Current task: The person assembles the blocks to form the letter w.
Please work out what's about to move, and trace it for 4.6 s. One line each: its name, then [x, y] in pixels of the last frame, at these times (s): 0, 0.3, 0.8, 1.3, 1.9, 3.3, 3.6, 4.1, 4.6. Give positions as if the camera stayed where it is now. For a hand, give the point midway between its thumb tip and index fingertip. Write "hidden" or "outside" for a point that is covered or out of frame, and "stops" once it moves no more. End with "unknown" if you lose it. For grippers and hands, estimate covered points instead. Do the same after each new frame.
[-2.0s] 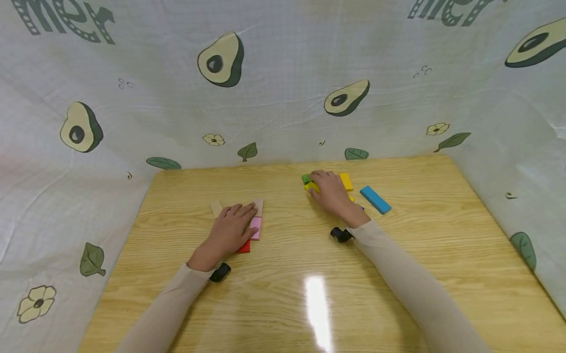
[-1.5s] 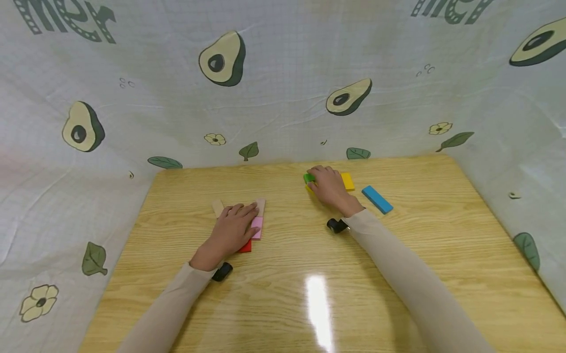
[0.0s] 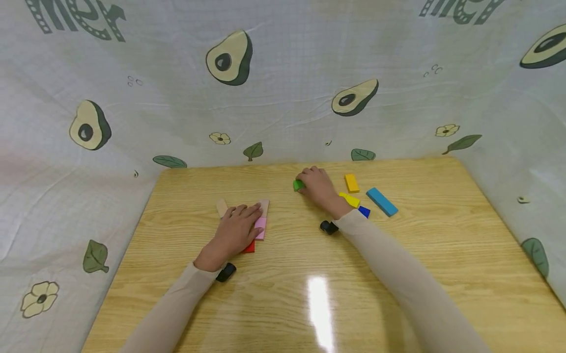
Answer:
small green square block: [299, 184] [292, 187] [283, 195] [277, 198] stops
right hand: [299, 186] [292, 188] [284, 196] [277, 199] [276, 198] [299, 192] [315, 193] [328, 194] [329, 192]

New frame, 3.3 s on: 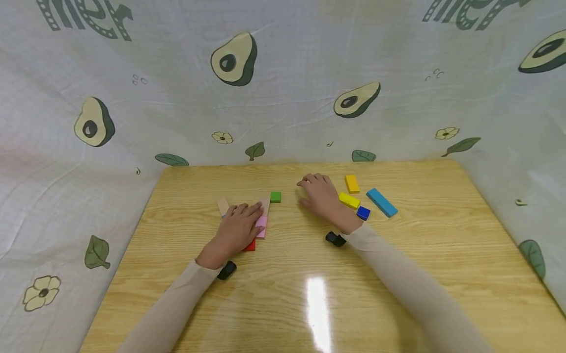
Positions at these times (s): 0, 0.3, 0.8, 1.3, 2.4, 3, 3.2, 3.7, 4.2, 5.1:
yellow rectangular block: [321, 192] [321, 192] [321, 192] [321, 192] [317, 194] [299, 203] [295, 205] [291, 207] stops
right hand: [300, 193] [316, 194] [329, 195] [330, 193] [320, 195] [300, 204] [297, 206] [293, 209] [290, 210] [326, 199]

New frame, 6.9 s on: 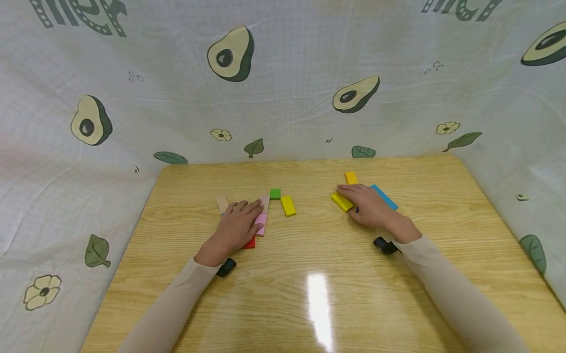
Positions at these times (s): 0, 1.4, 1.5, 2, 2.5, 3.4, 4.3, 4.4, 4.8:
yellow rectangular block: [341, 201] [306, 223] [303, 225] [298, 229] [295, 225] stops
right hand: [346, 201] [308, 225] [306, 227] [299, 232] [297, 228] [308, 223] [365, 214] stops

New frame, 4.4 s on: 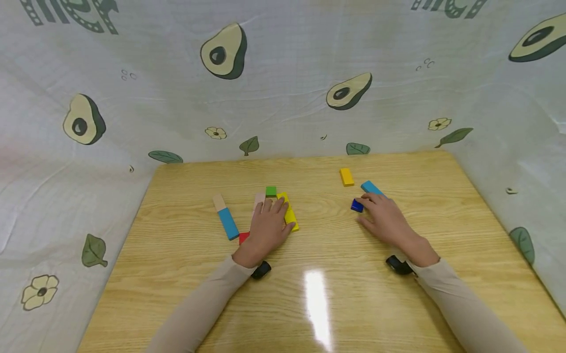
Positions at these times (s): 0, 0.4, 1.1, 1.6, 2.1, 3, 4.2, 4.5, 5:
small dark blue square block: [357, 206] [357, 205] [319, 224] [307, 231] stops
right hand: [361, 210] [360, 209] [321, 228] [309, 235] [305, 236] [329, 222] [377, 207] [373, 200] [370, 200]

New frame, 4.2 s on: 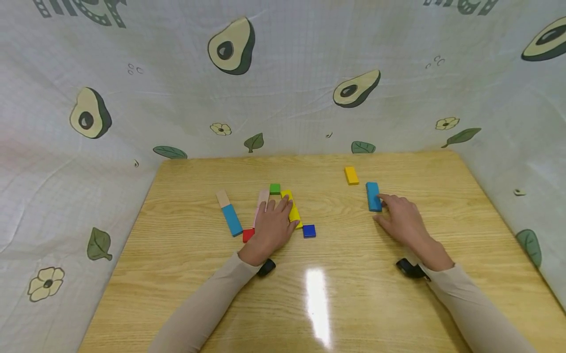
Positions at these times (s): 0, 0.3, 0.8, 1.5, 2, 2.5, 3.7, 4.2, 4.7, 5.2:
long light blue block: [374, 196] [373, 196] [372, 197] [348, 206] [328, 213] [322, 213] stops
right hand: [382, 206] [378, 200] [375, 199] [351, 208] [330, 215] [323, 214] [328, 210] [352, 186] [356, 177] [355, 176]

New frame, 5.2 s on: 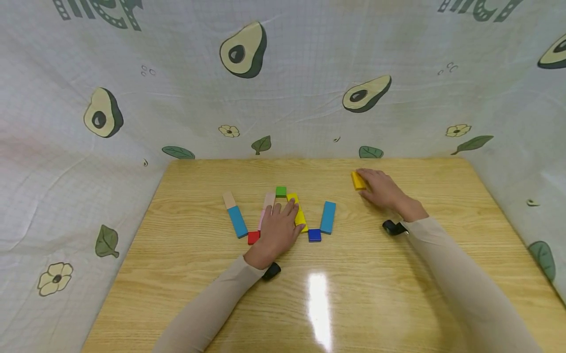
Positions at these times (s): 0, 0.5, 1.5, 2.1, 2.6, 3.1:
orange-yellow rectangular block: [359, 180] [354, 185] [335, 190] [333, 192] [332, 193] hidden
right hand: [363, 181] [358, 185] [338, 192] stops

